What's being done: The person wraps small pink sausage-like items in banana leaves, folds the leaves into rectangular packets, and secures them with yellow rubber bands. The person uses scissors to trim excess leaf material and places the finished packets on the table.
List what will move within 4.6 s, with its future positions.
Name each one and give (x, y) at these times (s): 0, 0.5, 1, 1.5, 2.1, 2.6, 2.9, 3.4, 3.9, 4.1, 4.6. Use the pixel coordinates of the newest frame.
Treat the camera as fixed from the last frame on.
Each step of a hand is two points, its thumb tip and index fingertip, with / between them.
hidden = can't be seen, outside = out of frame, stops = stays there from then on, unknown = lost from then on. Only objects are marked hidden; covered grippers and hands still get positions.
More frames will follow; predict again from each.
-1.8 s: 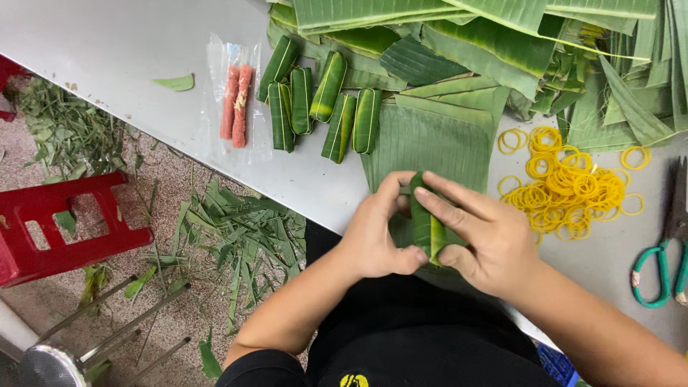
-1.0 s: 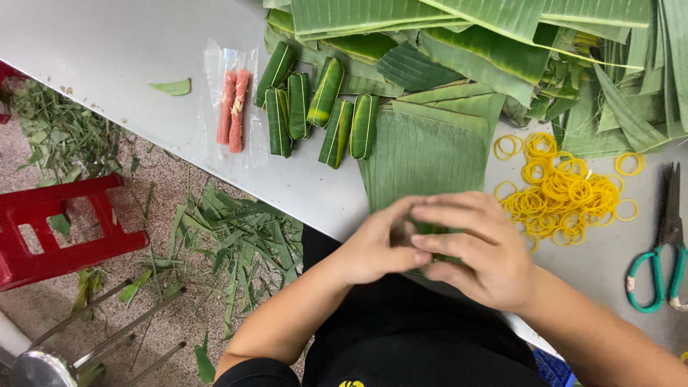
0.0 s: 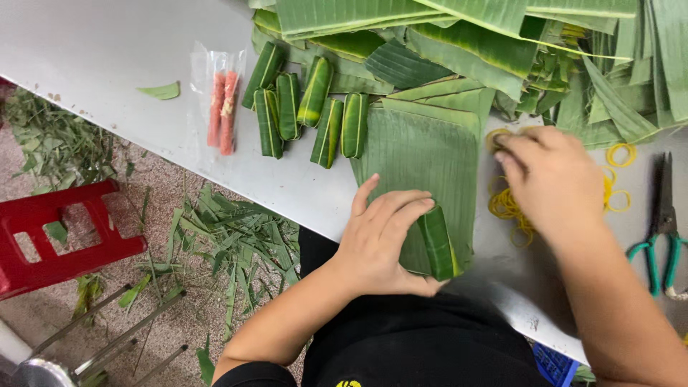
banana leaf packet: (439, 243) (413, 219) (398, 197) (355, 180) (419, 203) (393, 254) (306, 120) (283, 119) stops
yellow rubber band: (498, 140) (457, 180) (409, 229) (411, 220) (434, 240) (404, 247) hidden hidden hidden hidden hidden
long banana leaf piece: (478, 13) (478, 13) (478, 13) (478, 13) (478, 13) (478, 13) (487, 2) (389, 93) (590, 71) (362, 156) (206, 191)
left hand: (443, 277)/(428, 203) (415, 269)/(417, 173) (412, 246)/(389, 159) (386, 221)/(340, 147) (430, 243)/(398, 162) (380, 294)/(397, 200) (344, 174)/(294, 99) (369, 150)/(377, 132) (214, 134)/(230, 121) (293, 157)/(340, 131) (300, 178)/(305, 139)
right hand: (492, 161)/(497, 151) (461, 206)/(462, 199) (429, 262)/(435, 261) (471, 277)/(443, 273) (434, 252)/(418, 210) (437, 202)/(421, 205) (522, 31)/(513, 22) (405, 258)/(399, 214) (554, 125)/(537, 135) (428, 200)/(437, 197) (412, 217)/(404, 195)

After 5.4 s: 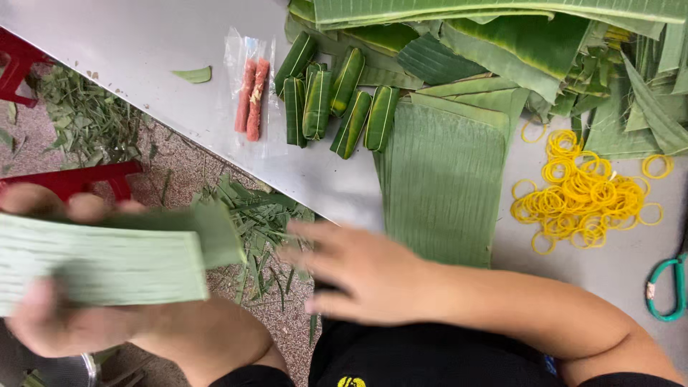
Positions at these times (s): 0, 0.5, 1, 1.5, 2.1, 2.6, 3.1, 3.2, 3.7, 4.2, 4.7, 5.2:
long banana leaf piece: (118, 258) (442, 239) (417, 260) (399, 246) (432, 175) stops
pink sausage in plastic wrap: (244, 96) (244, 96) (244, 96) (244, 96) (244, 96) (237, 73) (233, 70) (242, 75) (292, 175) (416, 193) (437, 208) (434, 209)
left hand: (85, 264)/(57, 212) (390, 185)/(425, 194) (437, 249)/(431, 240) (394, 260)/(395, 250) (279, 163)/(247, 134) (253, 92)/(236, 64) (259, 76)/(239, 66) (244, 78)/(230, 74) (252, 114)/(284, 127) (400, 166)/(411, 169) (400, 212)/(406, 200) (403, 204)/(408, 178)
right hand: (323, 301)/(299, 249) (462, 219)/(432, 212) (430, 234)/(453, 220) (430, 236)/(418, 216) (436, 240)/(418, 216) (433, 242)/(415, 218) (430, 242)/(411, 216) (430, 242)/(411, 217) (429, 250)/(419, 208) (440, 235)/(437, 201) (473, 223)/(470, 212) (464, 218)/(461, 201)

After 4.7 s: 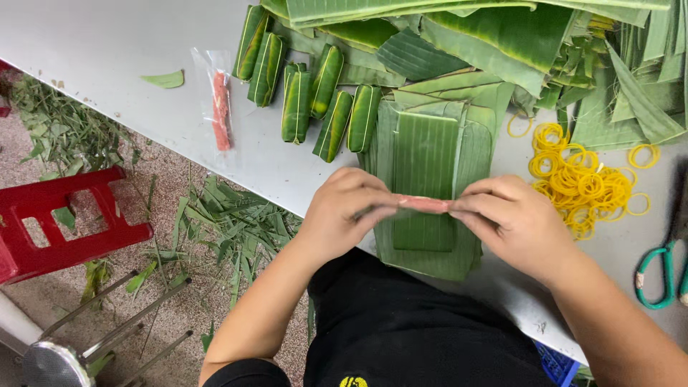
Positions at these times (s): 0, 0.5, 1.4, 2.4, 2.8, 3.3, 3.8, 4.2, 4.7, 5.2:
long banana leaf piece: (425, 175) (425, 175) (425, 175) (427, 167) (424, 153) (418, 130) (415, 209) (414, 211) (418, 202) (432, 189)
banana leaf wrapper sheet: (426, 263) (426, 263) (426, 263) (426, 263) (426, 263) (426, 263) (426, 263) (428, 170) stops
left hand: (387, 210)/(392, 198) (390, 201)/(394, 175) (386, 219)/(372, 216) (410, 217)/(414, 195) (411, 195)/(415, 176) (420, 177)/(419, 165) (415, 276)/(421, 259) (418, 272)/(428, 255) (412, 234)/(416, 219) (421, 222)/(422, 199)
right hand: (461, 218)/(458, 207) (452, 213)/(448, 197) (464, 221)/(477, 230) (438, 223)/(431, 198) (438, 199)/(434, 179) (436, 170)/(431, 145) (443, 243)/(431, 212) (447, 288)/(427, 212) (443, 260)/(437, 203) (438, 227)/(437, 198)

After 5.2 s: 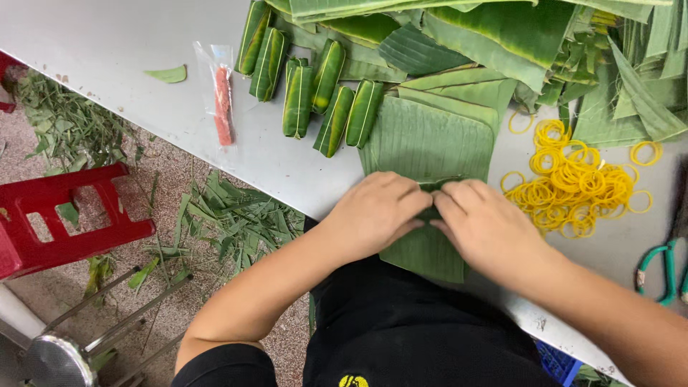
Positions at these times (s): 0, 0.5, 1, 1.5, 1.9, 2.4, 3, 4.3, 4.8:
banana leaf wrapper sheet: (430, 172) (429, 173) (425, 145) (419, 210) (414, 203) (415, 222) (436, 244) (432, 231) (413, 210)
yellow rubber band: (520, 121) (520, 121) (520, 121) (520, 121) (520, 121) (520, 121) (520, 121) (473, 165) (424, 215)
left hand: (422, 221)/(423, 198) (421, 198)/(426, 176) (418, 165)/(420, 120) (418, 224)/(426, 185) (425, 222)/(414, 163) (419, 240)/(417, 188) (418, 246)/(447, 236) (434, 280)/(422, 183) (416, 253)/(396, 165)
right hand: (438, 227)/(437, 198) (439, 203)/(438, 173) (437, 165)/(439, 126) (437, 197)/(417, 165) (421, 257)/(407, 202) (424, 240)/(409, 196) (416, 262)/(418, 232) (486, 177)/(491, 170) (451, 254)/(446, 249)

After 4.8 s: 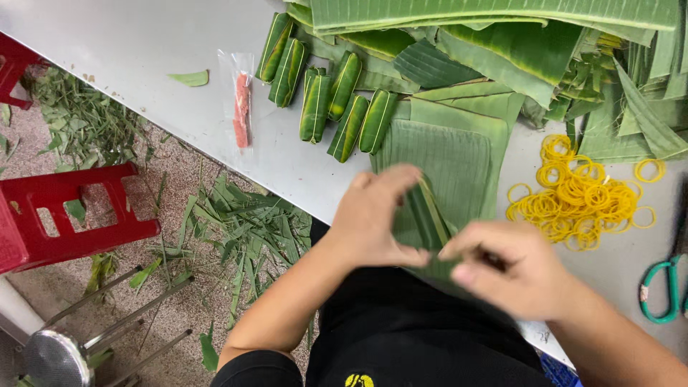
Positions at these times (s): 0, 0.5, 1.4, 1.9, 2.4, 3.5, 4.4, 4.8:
banana leaf wrapper sheet: (428, 215) (374, 185) (425, 248) (342, 113) (336, 116) stops
yellow rubber band: (437, 220) (421, 230) (452, 239) hidden hidden hidden hidden hidden
large banana leaf piece: hidden hidden outside outside hidden (578, 41) (580, 65) (93, 143)
left hand: (428, 258)/(411, 171) (397, 231)/(388, 154) (414, 294)/(437, 194) (338, 158)/(353, 109) (408, 147)/(422, 118) (216, 101)/(230, 98) (299, 90)/(309, 81) (200, 167)/(174, 133)
right hand: (464, 259)/(458, 254) (451, 305)/(440, 287) (452, 233)/(430, 220) (486, 36)/outside unknown

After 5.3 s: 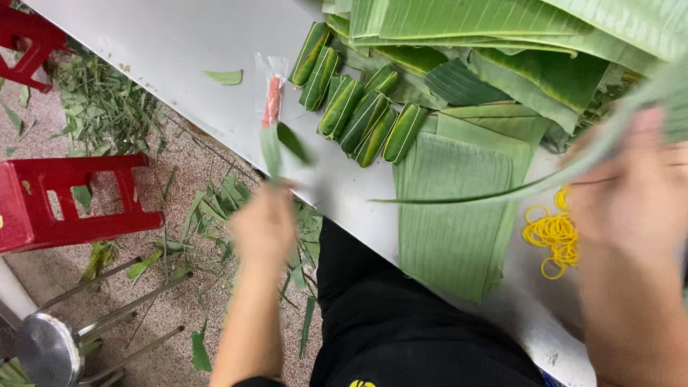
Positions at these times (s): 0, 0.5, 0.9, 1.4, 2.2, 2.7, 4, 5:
large banana leaf piece: (591, 156) (574, 156) (458, 254) (486, 249) (260, 216) (221, 252) (450, 270) (449, 204)
green-handled scissors: outside outside outside outside (434, 290) (328, 275) hidden hidden
left hand: (277, 191)/(288, 189) (451, 250)/(459, 221) (466, 207)/(477, 210) (476, 251)/(465, 251) (268, 213)/(227, 189) (240, 240)/(206, 226) (431, 278)/(455, 254) (255, 87)/(270, 99)
right hand: (635, 122)/(615, 126) (532, 188)/(528, 181) (488, 266)/(467, 233) (628, 292)/(638, 286) (462, 335)/(437, 282) (339, 296)/(326, 281) (619, 268)/(660, 231) (428, 265)/(429, 224)

